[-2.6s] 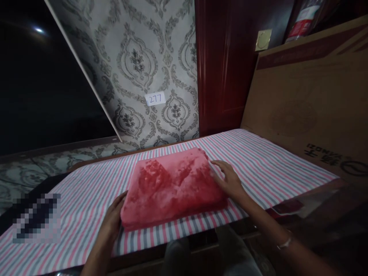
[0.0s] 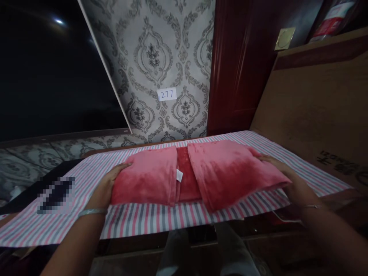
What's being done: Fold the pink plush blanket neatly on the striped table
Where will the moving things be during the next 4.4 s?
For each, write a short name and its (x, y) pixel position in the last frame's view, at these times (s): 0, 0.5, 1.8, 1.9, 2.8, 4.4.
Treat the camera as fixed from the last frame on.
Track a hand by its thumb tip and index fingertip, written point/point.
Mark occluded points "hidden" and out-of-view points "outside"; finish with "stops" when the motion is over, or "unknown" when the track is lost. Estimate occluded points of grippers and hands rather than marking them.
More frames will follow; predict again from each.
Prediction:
pink plush blanket: (193, 173) (191, 181) (193, 176) (192, 177) stops
left hand: (125, 173)/(130, 167) (136, 161)/(133, 159) (164, 216)/(168, 192) (162, 215)/(169, 193) (203, 204)/(200, 203) (206, 197)/(200, 202)

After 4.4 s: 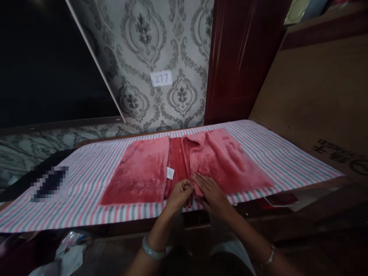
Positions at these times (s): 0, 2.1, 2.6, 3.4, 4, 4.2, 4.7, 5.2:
pink plush blanket: (183, 167) (181, 167) (181, 166) (176, 169) (177, 171) (179, 170) stops
left hand: (197, 185)/(192, 190) (181, 140)/(179, 140) (194, 164)/(186, 151) (189, 178)/(185, 160) unknown
right hand: (197, 196)/(192, 177) (202, 200)/(187, 188) (198, 190)/(189, 179) (229, 142)/(224, 135) (221, 136)/(220, 129) (215, 132)/(213, 127) (217, 131)/(217, 133) (192, 142)/(191, 136)

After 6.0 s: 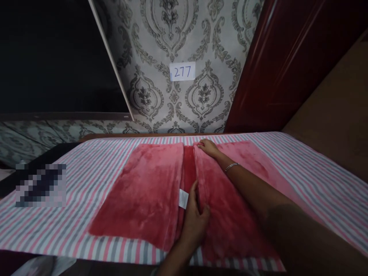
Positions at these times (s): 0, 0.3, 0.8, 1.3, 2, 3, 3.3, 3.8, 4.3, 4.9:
pink plush blanket: (195, 192) (195, 191) (205, 192) (205, 193) (206, 193) (202, 193) (202, 194) (200, 191) (205, 190) (206, 191)
left hand: (209, 208)/(197, 182) (211, 207)/(197, 180) (217, 235)/(207, 196) (172, 244)/(171, 215) (167, 227)/(179, 216) (166, 232)/(174, 221) (164, 232)/(172, 223) (167, 243)/(178, 230) (177, 241)/(187, 225) (181, 238)/(189, 227)
right hand: (199, 145)/(199, 147) (200, 152)/(198, 143) (211, 186)/(207, 172) (212, 186)/(208, 173) (212, 186)/(209, 173) (209, 180)/(205, 170) (187, 159)/(184, 160) (173, 142)/(176, 143) (179, 145)/(181, 144) (176, 149)/(178, 141)

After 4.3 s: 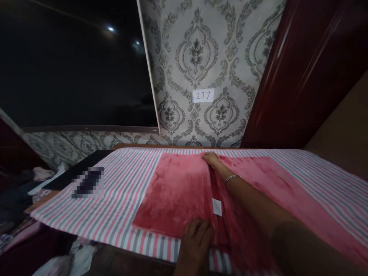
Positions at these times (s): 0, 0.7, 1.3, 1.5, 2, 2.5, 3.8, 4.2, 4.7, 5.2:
left hand: (204, 242)/(213, 229) (208, 241)/(215, 230) (207, 241)/(215, 229) (207, 242)/(216, 228) (180, 192)/(179, 178) (175, 177)/(171, 170) (178, 163)/(173, 156) (179, 162)/(174, 156) (204, 171)/(203, 162) (225, 176)/(222, 165)
right hand: (198, 155)/(200, 155) (197, 158)/(199, 151) (206, 163)/(204, 153) (195, 167)/(197, 155) (189, 178)/(194, 167) (188, 178)/(194, 166) (192, 165)/(199, 158) (216, 191)/(217, 175) (223, 196)/(222, 180) (229, 215)/(227, 195)

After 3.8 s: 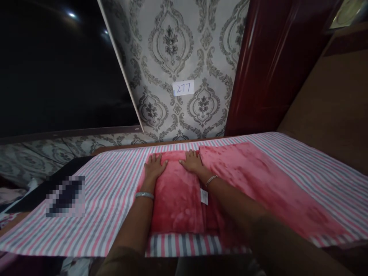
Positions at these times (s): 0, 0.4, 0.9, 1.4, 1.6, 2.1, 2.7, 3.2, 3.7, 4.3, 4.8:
pink plush blanket: (214, 189) (215, 187) (214, 183) (213, 184) (210, 185) (205, 184) (203, 183) (204, 186) stops
left hand: (166, 160)/(160, 154) (167, 160)/(161, 153) (192, 164)/(190, 155) (212, 166)/(208, 156) (210, 164)/(207, 154) (207, 162)/(202, 153) (206, 163)/(204, 153) (208, 165)/(205, 155) (205, 161)/(200, 151) (214, 159)/(208, 150) (217, 158)/(208, 150)
right hand: (180, 160)/(187, 152) (205, 182)/(204, 166) (211, 185)/(209, 171) (218, 202)/(215, 184) (221, 206)/(214, 188) (282, 169)/(275, 164) (268, 165)/(270, 166) (245, 158)/(247, 150) (244, 160)/(247, 152) (241, 149)/(241, 142) (241, 151)/(242, 146)

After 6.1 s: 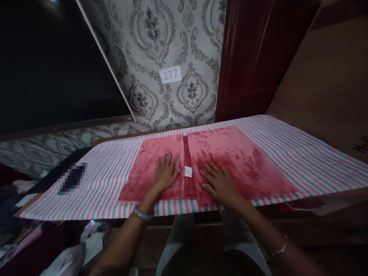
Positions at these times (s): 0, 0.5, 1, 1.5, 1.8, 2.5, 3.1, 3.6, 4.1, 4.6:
left hand: (177, 170)/(177, 159) (182, 179)/(182, 182) (177, 177)/(178, 177) (172, 172)/(169, 172) (164, 172)/(162, 170) (166, 168)/(167, 169) (180, 178)/(179, 165) (185, 181)/(183, 167) (180, 184)/(182, 174) (181, 191)/(182, 175)
right hand: (202, 184)/(198, 172) (202, 188)/(197, 175) (202, 189)/(197, 175) (189, 177)/(182, 168) (188, 172)/(182, 162) (179, 182)/(170, 178) (189, 172)/(181, 164) (191, 173)/(183, 165) (186, 162)/(178, 156) (174, 148)/(176, 140)

